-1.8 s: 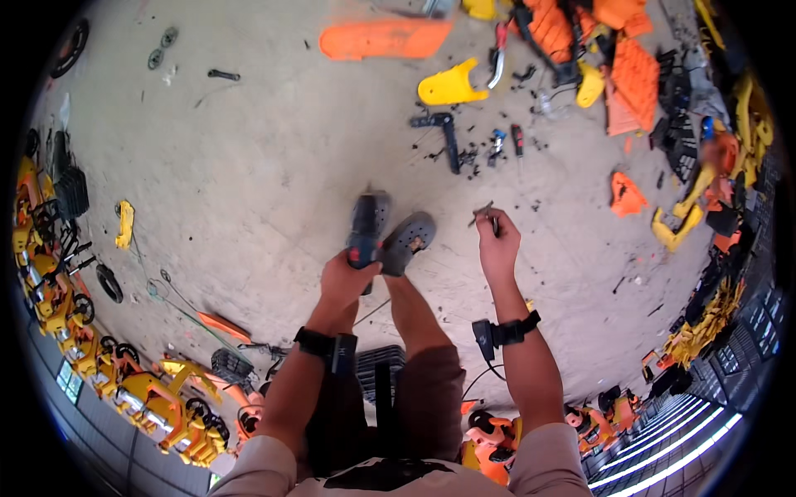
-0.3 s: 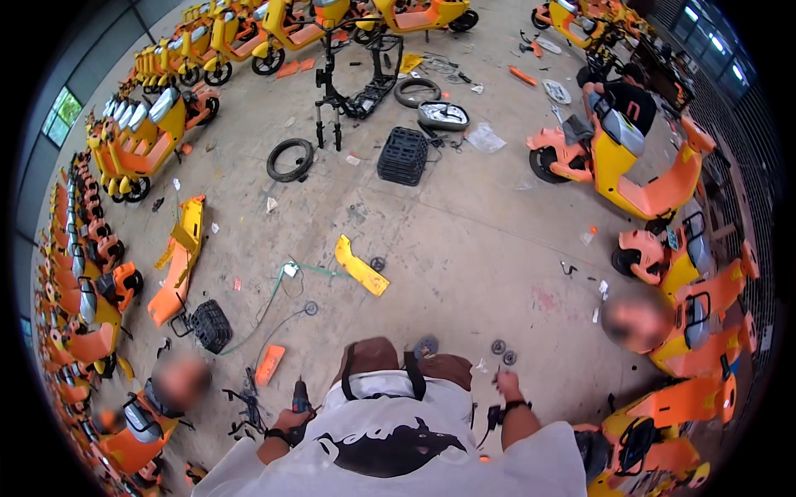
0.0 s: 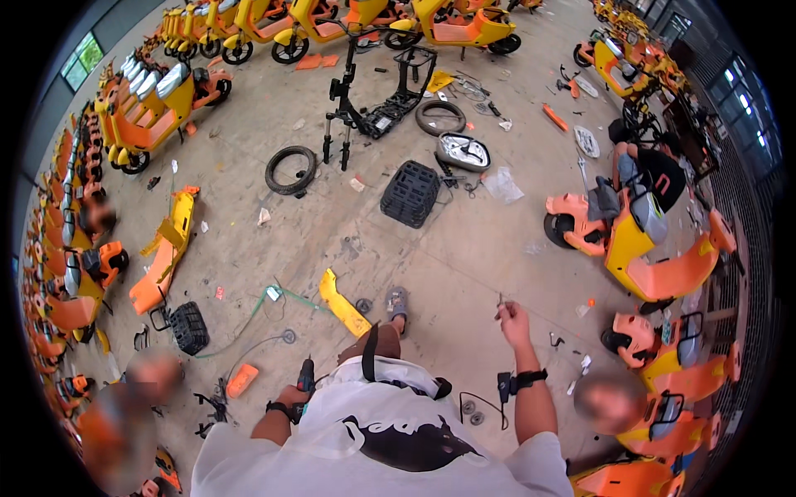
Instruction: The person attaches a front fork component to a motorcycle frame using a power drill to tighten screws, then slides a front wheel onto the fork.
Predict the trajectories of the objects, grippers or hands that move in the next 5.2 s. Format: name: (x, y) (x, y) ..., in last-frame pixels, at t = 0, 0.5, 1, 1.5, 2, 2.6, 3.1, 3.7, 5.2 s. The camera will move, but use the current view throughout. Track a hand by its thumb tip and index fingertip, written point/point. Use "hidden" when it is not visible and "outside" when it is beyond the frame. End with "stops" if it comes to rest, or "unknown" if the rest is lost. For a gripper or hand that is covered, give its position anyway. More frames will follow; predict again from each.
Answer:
blue and black cordless drill: (306, 379) (318, 258) (333, 273) (284, 196) (318, 131) (347, 142) (346, 128) stops
steel driver bit: (501, 299) (491, 201) (478, 131) hidden hidden (376, 118) (464, 130) hidden hidden
black-handled screwdriver: hidden hidden hidden hidden hidden hidden hidden (476, 151) (512, 168)
short dark screwdriver bit: hidden hidden hidden (271, 176) (293, 125) hidden hidden hidden hidden
left hand: (314, 389)/(303, 392) (326, 268)/(315, 275) (346, 272)/(333, 288) (294, 188)/(289, 202) (313, 124)/(318, 130) (341, 140)/(349, 141) (342, 129)/(349, 132) (340, 123)/(345, 129) (337, 128)/(342, 132)
right hand: (501, 309)/(499, 312) (499, 340)/(499, 345) (479, 132)/(481, 140) (490, 147)/(493, 153) (396, 81)/(396, 86) (377, 119)/(378, 123) (464, 129)/(462, 132) (470, 160)/(472, 161) (507, 172)/(510, 177)

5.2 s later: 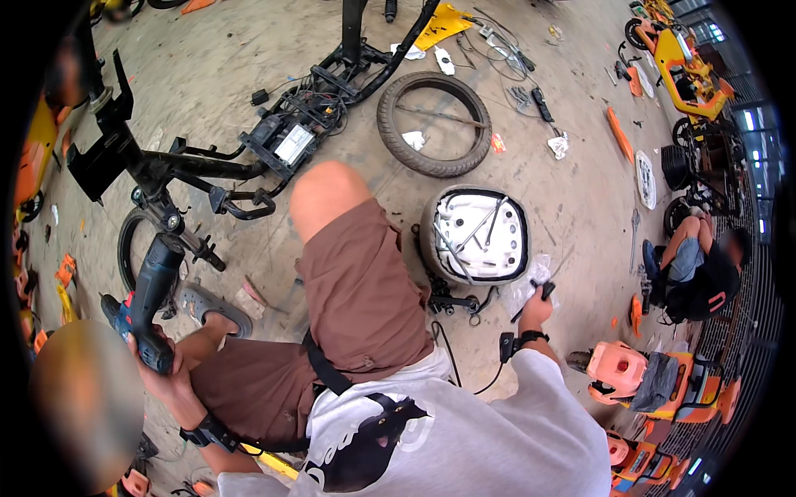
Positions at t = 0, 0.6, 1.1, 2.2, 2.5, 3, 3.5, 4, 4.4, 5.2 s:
blue and black cordless drill: (142, 311) (148, 314) (162, 307) (121, 284) (226, 292) (285, 288) (177, 319) stops
steel driver bit: hidden hidden hidden hidden hidden hidden (179, 253) (165, 265) (158, 276) (168, 277)
bunch of black sockets: hidden hidden hidden hidden hidden hidden (189, 292) (164, 292) (164, 290) (172, 284)
left hand: (129, 334)/(147, 325) (134, 334)/(151, 327) (167, 325)/(163, 303) (126, 293)/(137, 277) (223, 288)/(237, 296) (287, 282)/(291, 297) (200, 288)/(200, 268) (171, 291)/(154, 266) (176, 291)/(149, 267) (184, 288)/(159, 264)
right hand: (538, 286)/(539, 291) (478, 243)/(485, 240) (489, 223)/(487, 224) (203, 307)/(211, 308) (239, 331)/(244, 316) (204, 298)/(205, 290) (180, 255)/(163, 252) (174, 262)/(156, 255) (170, 273)/(149, 269) (171, 278)/(157, 271)

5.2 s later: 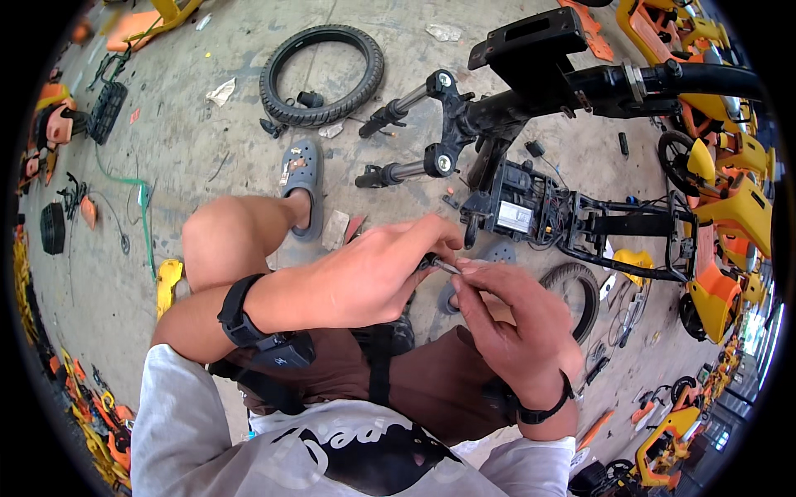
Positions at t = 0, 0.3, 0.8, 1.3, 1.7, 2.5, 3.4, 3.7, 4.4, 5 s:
blue and black cordless drill: (345, 239) (345, 239) (345, 239) (345, 239) (345, 239) (345, 239) (361, 252) (362, 270) (373, 272) (387, 291)
steel driver bit: (448, 267) (445, 266) (441, 261) (439, 259) (441, 260) (519, 258) (485, 233) (475, 226) (456, 222) (447, 246)
bunch of black sockets: (428, 261) (430, 259) (425, 256) (418, 258) (408, 255) (361, 263) hidden hidden hidden hidden
left hand: (425, 274)/(454, 240) (421, 272)/(450, 242) (417, 269)/(444, 242) (420, 270)/(445, 237) (427, 269)/(441, 235) (380, 241)/(380, 243) (362, 268)/(346, 258) (354, 263)/(346, 244) (360, 268)/(352, 243) (369, 280)/(369, 241)
right hand: (460, 284)/(471, 272) (456, 285)/(466, 270) (450, 276)/(462, 258) (440, 272)/(457, 252) (449, 273)/(457, 254) (551, 212)/(513, 237) (474, 254)/(481, 260) (468, 248)/(474, 258) (446, 245)/(451, 254) (469, 242)/(468, 236)

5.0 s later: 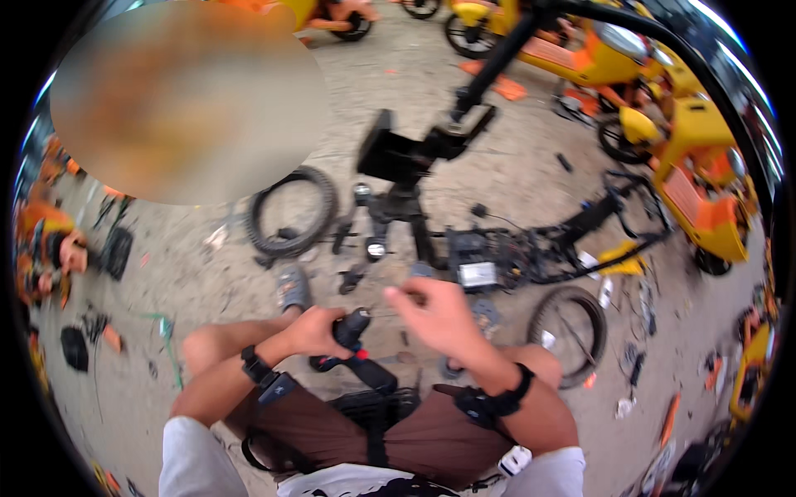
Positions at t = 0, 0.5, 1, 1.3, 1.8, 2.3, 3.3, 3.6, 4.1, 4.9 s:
blue and black cordless drill: (352, 348) (385, 335) (402, 340) (403, 338) (407, 339) (403, 357) (368, 345) (364, 352) (355, 340) (359, 338)
short dark screwdriver bit: hidden (418, 306) (418, 342) (419, 336) (426, 338) (423, 356) (389, 342) (382, 350) (372, 339) (382, 336)
left hand: (353, 355)/(347, 327) (375, 349)/(378, 311) (382, 357)/(376, 325) (389, 357)/(374, 331) (389, 358)/(378, 339) (390, 372)/(382, 351) (361, 363)/(359, 338) (353, 365)/(354, 340) (356, 352)/(347, 324) (347, 358)/(353, 327)
right hand: (388, 292)/(396, 291) (376, 325)/(390, 294) (382, 363)/(387, 318) (378, 359)/(388, 319) (382, 355)/(418, 334) (380, 369)/(409, 348) (374, 363)/(356, 324) (371, 371)/(343, 328) (363, 354)/(349, 312) (345, 360)/(374, 334)

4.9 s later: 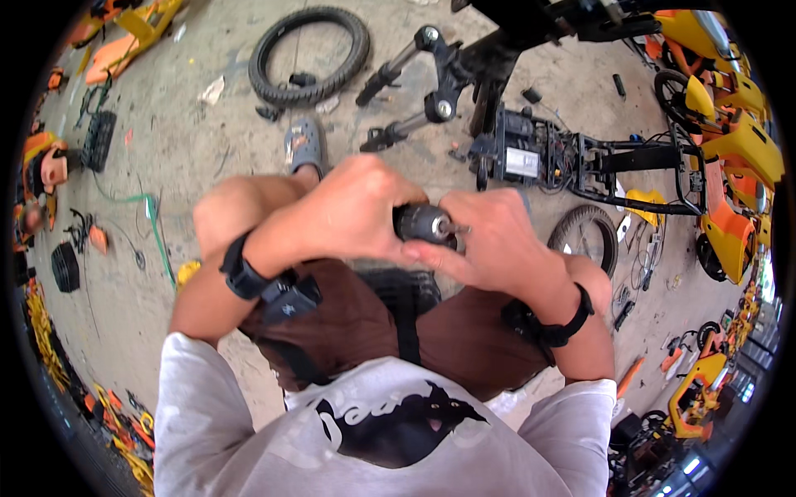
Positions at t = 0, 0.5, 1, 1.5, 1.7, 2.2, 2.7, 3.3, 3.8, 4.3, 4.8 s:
blue and black cordless drill: (422, 224) (441, 217) (427, 234) (435, 213) (433, 233) (427, 213) (427, 214) (418, 191) (386, 192) (425, 224) (426, 202)
short dark screwdriver bit: (459, 229) (477, 220) (463, 229) (465, 216) (465, 240) (451, 214) (458, 206) (476, 141) (558, 298) (576, 352) hidden
left hand: (401, 249)/(416, 207) (419, 230)/(421, 203) (402, 262)/(406, 219) (423, 231)/(417, 206) (416, 256)/(411, 230) (422, 235)/(422, 200) (420, 244)/(421, 203) (424, 219)/(416, 183) (420, 212)/(409, 177) (419, 214)/(408, 189) (423, 217)/(415, 187)
right hand: (410, 258)/(448, 223) (412, 227)/(462, 218) (404, 247)/(460, 230) (401, 215)/(456, 213) (408, 236)/(458, 231) (415, 245)/(450, 199) (437, 247)/(444, 177) (460, 189)/(490, 145) (508, 170)/(515, 145) (571, 346)/(576, 343) (589, 352)/(597, 333)

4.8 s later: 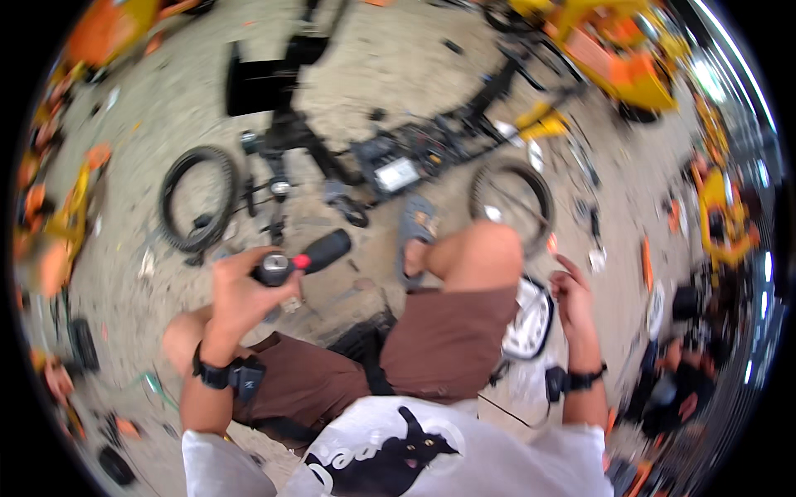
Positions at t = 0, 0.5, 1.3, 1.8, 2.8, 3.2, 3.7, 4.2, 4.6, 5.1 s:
blue and black cordless drill: (291, 263) (311, 267) (307, 262) (302, 258) (313, 259) (293, 256) stops
steel driver bit: hidden hidden hidden (332, 203) (308, 244) (300, 236) (300, 240) (298, 241) (302, 248) (302, 248)
left hand: (295, 275)/(279, 258) (315, 282)/(300, 264) (312, 277)/(295, 255) (307, 276)/(292, 260) (314, 276)/(296, 264) (302, 269)/(282, 248) (311, 274)/(271, 238) (311, 272)/(273, 234) (310, 274)/(271, 225) (309, 277)/(262, 208)
right hand: (556, 282)/(553, 260) (296, 233)/(288, 199) (300, 255)/(290, 201) (318, 229)/(310, 208) (312, 234)/(299, 202) (316, 266)/(284, 219) (298, 267)/(286, 218) (297, 276)/(283, 219) stops

